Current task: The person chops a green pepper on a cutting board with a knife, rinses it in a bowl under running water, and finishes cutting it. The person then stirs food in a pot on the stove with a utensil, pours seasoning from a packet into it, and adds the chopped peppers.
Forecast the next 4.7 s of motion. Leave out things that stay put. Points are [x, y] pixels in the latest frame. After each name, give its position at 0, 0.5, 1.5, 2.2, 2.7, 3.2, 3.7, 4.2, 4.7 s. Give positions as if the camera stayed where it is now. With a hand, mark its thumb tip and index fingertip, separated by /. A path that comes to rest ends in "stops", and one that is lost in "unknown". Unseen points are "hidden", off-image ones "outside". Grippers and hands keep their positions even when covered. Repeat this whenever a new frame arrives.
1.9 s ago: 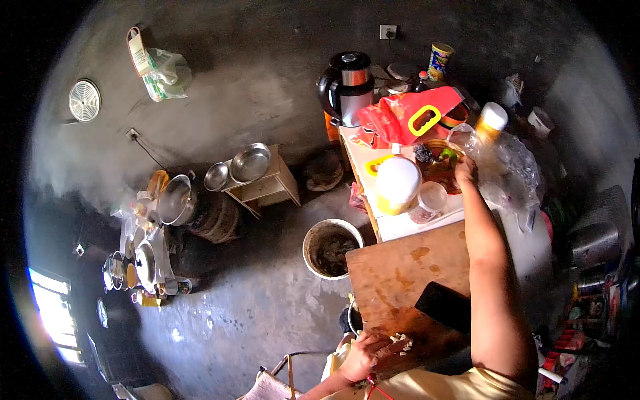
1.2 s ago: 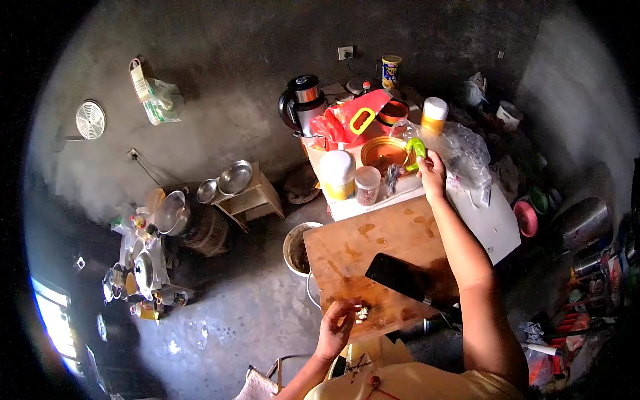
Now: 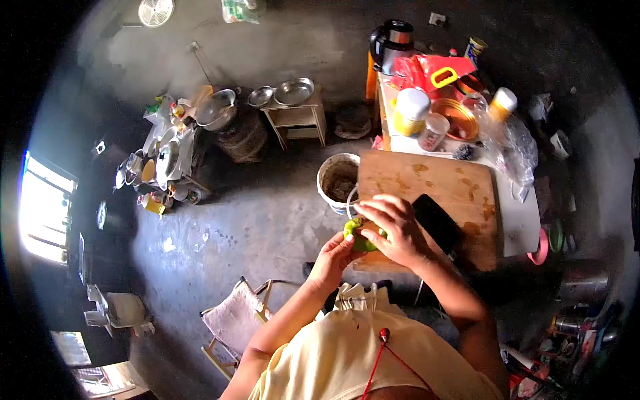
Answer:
green pepper: [358, 237] [234, 228] [206, 224] [205, 160] [160, 193] [132, 257] [115, 269] [127, 311] [100, 298]
green pepper stem: hidden hidden hidden [233, 137] [179, 163] [132, 211] [111, 222] [92, 269] [90, 267]
left hand: [348, 236]/[359, 230] [228, 212]/[237, 215] [203, 209]/[208, 216] [188, 160]/[203, 151] [153, 194]/[155, 191] [125, 260]/[127, 256] [113, 273]/[113, 273] [126, 320]/[125, 316] [99, 303]/[98, 300]
right hand: [370, 228]/[364, 208] [232, 211]/[228, 204] [205, 201]/[209, 203] [236, 136]/[233, 139] [180, 159]/[178, 166] [133, 210]/[133, 213] [111, 221]/[113, 224] [92, 268]/[93, 271] [89, 267]/[91, 269]

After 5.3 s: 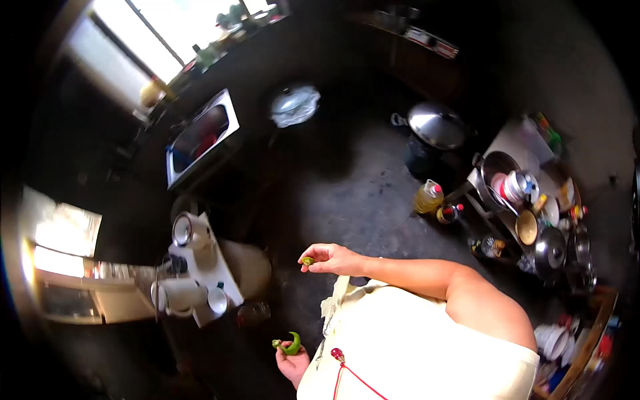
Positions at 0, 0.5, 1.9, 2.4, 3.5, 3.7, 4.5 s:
green pepper: [291, 347] [262, 309] [387, 274] [466, 230] [487, 307] [505, 326] [542, 328]
green pepper stem: [307, 261] [341, 237] [510, 268] hidden [496, 328] [504, 344] hidden
yellow enamel bowl: [527, 227] [527, 227] [527, 227] [522, 232] [499, 305] [515, 326] [547, 327]
left hand: [276, 348]/[277, 343] [245, 307]/[250, 302] [377, 272]/[375, 265] [465, 232]/[457, 228] [489, 302]/[488, 287] [502, 329]/[498, 318] [542, 327]/[540, 321]
right hand: [311, 269]/[303, 262] [341, 243]/[340, 236] [508, 257]/[507, 257] [516, 242]/[510, 245] [492, 325]/[488, 327] [502, 340]/[497, 341] [557, 368]/[556, 369]

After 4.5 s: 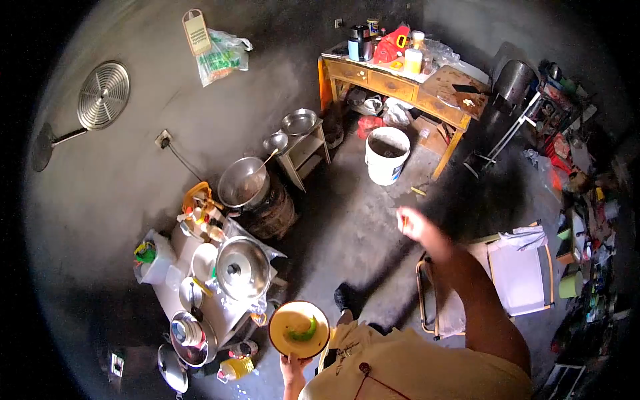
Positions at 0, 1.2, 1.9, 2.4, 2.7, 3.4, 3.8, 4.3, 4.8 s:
green pepper: [303, 333] [347, 355] outside outside outside hidden hidden hidden hidden
yellow enamel bowl: [299, 330] [336, 363] outside outside outside hidden hidden hidden hidden
left hand: [295, 349]/[291, 344] [363, 368]/[358, 367] outside outside outside unknown
right hand: [400, 208]/[403, 209] [374, 235]/[371, 236] outside outside outside unknown

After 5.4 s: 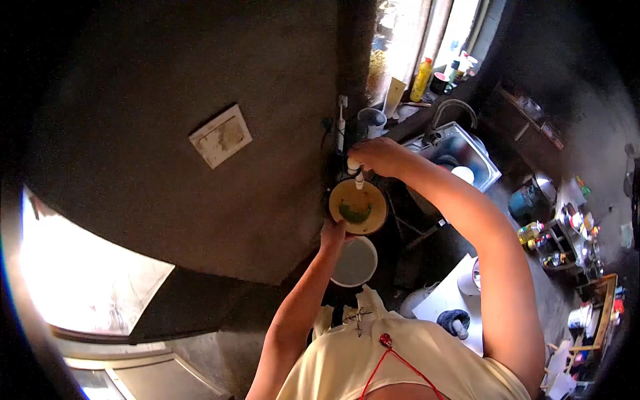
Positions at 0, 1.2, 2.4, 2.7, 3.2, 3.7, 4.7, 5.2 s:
green pepper: [354, 213] [349, 219] [414, 352] [433, 391] outside outside outside [551, 377]
yellow enamel bowl: [358, 207] [352, 220] [417, 361] [439, 399] outside outside outside [548, 377]
white tap handle: [354, 163] [346, 166] [352, 178] [352, 178] [352, 178] hidden hidden hidden
left hand: [346, 218]/[344, 216] [333, 226]/[334, 226] [398, 356]/[400, 350] [428, 395]/[429, 390] outside outside [528, 397]/[528, 394] [545, 376]/[545, 372]
right hand: [364, 164]/[358, 156] [341, 174]/[351, 160] [421, 358]/[430, 352] [426, 397]/[438, 393] outside outside outside [552, 379]/[551, 379]

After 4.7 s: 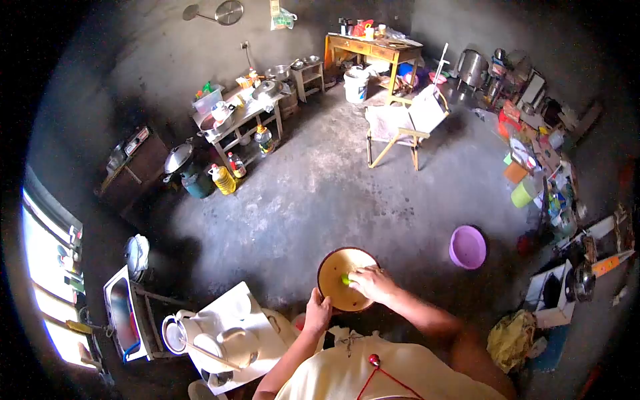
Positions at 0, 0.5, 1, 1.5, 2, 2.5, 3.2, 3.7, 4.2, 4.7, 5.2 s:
green pepper: [348, 280] [335, 213] [296, 180] [230, 157] [185, 172] [146, 172] [147, 181] [185, 159] [263, 138] [330, 209] [326, 152]
yellow enamel bowl: [349, 279] [333, 203] [291, 175] [213, 171] [179, 164] [149, 184] [105, 257] [99, 274] [163, 169] [223, 123] [241, 103]
left hand: [329, 296]/[328, 288] [323, 235]/[320, 231] [295, 210]/[290, 210] [223, 205]/[221, 205] [192, 190]/[191, 193] [164, 208]/[163, 210] [119, 278]/[120, 276] [114, 289]/[114, 286] [165, 191]/[169, 191] [221, 140]/[224, 142] [244, 116]/[244, 117]
right hand: [352, 284]/[353, 279] [342, 209]/[343, 209] [300, 173]/[300, 172] [232, 150]/[232, 155] [186, 169]/[186, 167] [146, 169]/[145, 169] [144, 177]/[146, 179] [184, 153]/[186, 157] [267, 134]/[266, 137] [332, 204]/[335, 210] [323, 153]/[326, 156]

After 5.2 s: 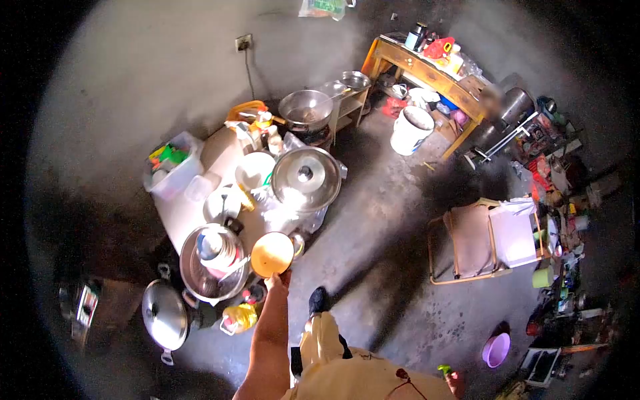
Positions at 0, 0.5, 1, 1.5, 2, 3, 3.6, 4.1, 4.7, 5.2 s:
green pepper: [446, 371] [471, 322] [498, 253] [466, 128] [470, 108] [485, 100] [496, 111] [496, 107] [494, 102] [492, 103]
yellow enamel bowl: [272, 255] [261, 229] stops
left hand: [277, 266]/[275, 264] [261, 245]/[266, 245] [326, 232]/[325, 230] [471, 126]/[466, 128] [468, 107]/[470, 107] [483, 98]/[481, 98] [495, 110]/[493, 109] [496, 108]/[494, 107] stops
right hand: [445, 376]/[447, 377] [473, 323]/[475, 324] [500, 251]/[499, 255] [463, 135]/[464, 135] [485, 127]/[485, 125] [498, 101]/[499, 96] [499, 94]/[499, 93] [498, 102]/[497, 101] [502, 101]/[502, 101] [503, 107]/[499, 105]

